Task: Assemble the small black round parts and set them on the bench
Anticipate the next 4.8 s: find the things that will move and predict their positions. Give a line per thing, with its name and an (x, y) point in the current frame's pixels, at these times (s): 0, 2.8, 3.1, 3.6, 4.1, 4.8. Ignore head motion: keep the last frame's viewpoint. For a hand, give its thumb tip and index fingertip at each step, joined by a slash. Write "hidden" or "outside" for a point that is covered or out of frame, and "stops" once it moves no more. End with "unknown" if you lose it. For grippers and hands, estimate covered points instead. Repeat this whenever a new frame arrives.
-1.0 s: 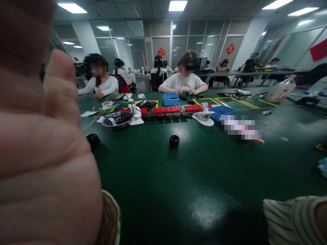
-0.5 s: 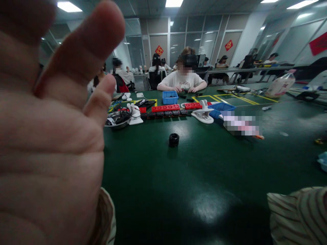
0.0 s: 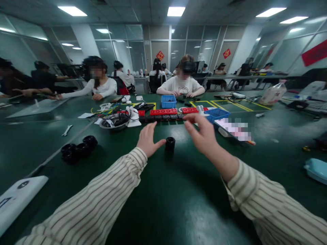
black round ring cap: (170, 141) (171, 145) (171, 145) (170, 146) (169, 146) (165, 148)
black round threaded base: (170, 147) (166, 148) (166, 148) (165, 149) (164, 149) hidden
left hand: (168, 141)/(158, 121) (173, 154)/(170, 143) (171, 152)/(169, 145) (171, 155)/(169, 144) (172, 156)/(170, 146) (170, 155)/(170, 147)

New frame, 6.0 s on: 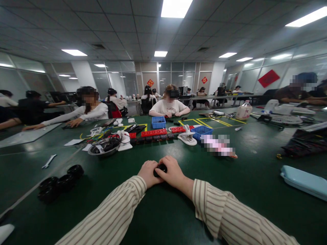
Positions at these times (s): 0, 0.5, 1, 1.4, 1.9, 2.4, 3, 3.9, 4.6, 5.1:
black round ring cap: (161, 168) (161, 169) (159, 172) (162, 169) (157, 174) (161, 169) (161, 169) (160, 170) (158, 173) (160, 171)
right hand: (157, 170)/(159, 167) (158, 172)/(156, 166) (161, 174)/(157, 175) (156, 172)/(159, 165) (160, 178)/(156, 177) (158, 172)/(158, 169) (156, 172)/(159, 163) (157, 174)/(157, 165) (160, 176)/(154, 172) (157, 177)/(158, 169)

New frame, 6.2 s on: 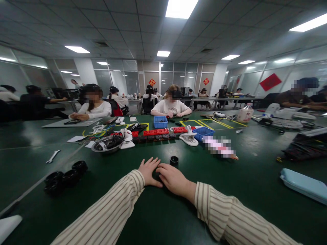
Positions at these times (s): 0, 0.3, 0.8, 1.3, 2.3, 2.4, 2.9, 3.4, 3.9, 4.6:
black round ring cap: (174, 161) (174, 161) (174, 161) (174, 161) (267, 157) (256, 154) (237, 162) (234, 160) (231, 162) (231, 162)
black round threaded base: (192, 169) (207, 167) (232, 165) (230, 167) stops
right hand: (161, 177)/(156, 175) (197, 190)/(190, 181) (228, 165)/(231, 157) (175, 165)/(178, 152) (271, 155)/(265, 145) (250, 154)/(259, 148) (232, 160)/(235, 157) (231, 162)/(233, 160) (232, 160)/(238, 153) (239, 159)/(237, 152)

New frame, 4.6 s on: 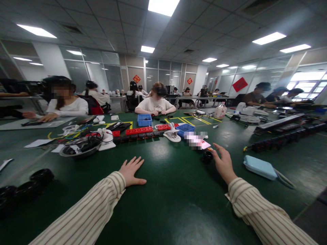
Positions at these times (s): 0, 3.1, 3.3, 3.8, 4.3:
black round two-piece fitting: (42, 178) hidden hidden hidden (154, 174)
right hand: (213, 151)/(212, 145) (61, 168)/(65, 164) unknown

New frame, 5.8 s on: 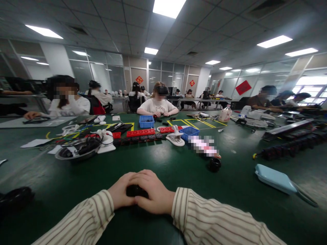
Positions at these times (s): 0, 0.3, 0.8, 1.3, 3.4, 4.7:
black round two-piece fitting: (136, 191) (141, 186) (139, 193) (142, 187) (142, 191) (131, 194)
left hand: (139, 199)/(144, 182) (144, 194)/(144, 184) (139, 201)/(144, 182) (144, 202)/(141, 183) (144, 209)/(145, 183) (139, 206)/(147, 188)
right hand: (135, 201)/(129, 187) (133, 192)/(140, 179) (139, 200)/(133, 195) (135, 189)/(142, 179) unknown

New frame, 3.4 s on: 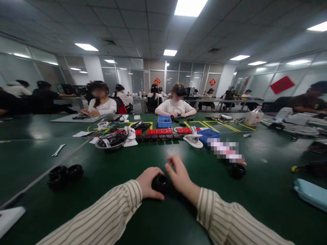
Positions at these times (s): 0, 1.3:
black round two-piece fitting: (161, 183) (152, 183)

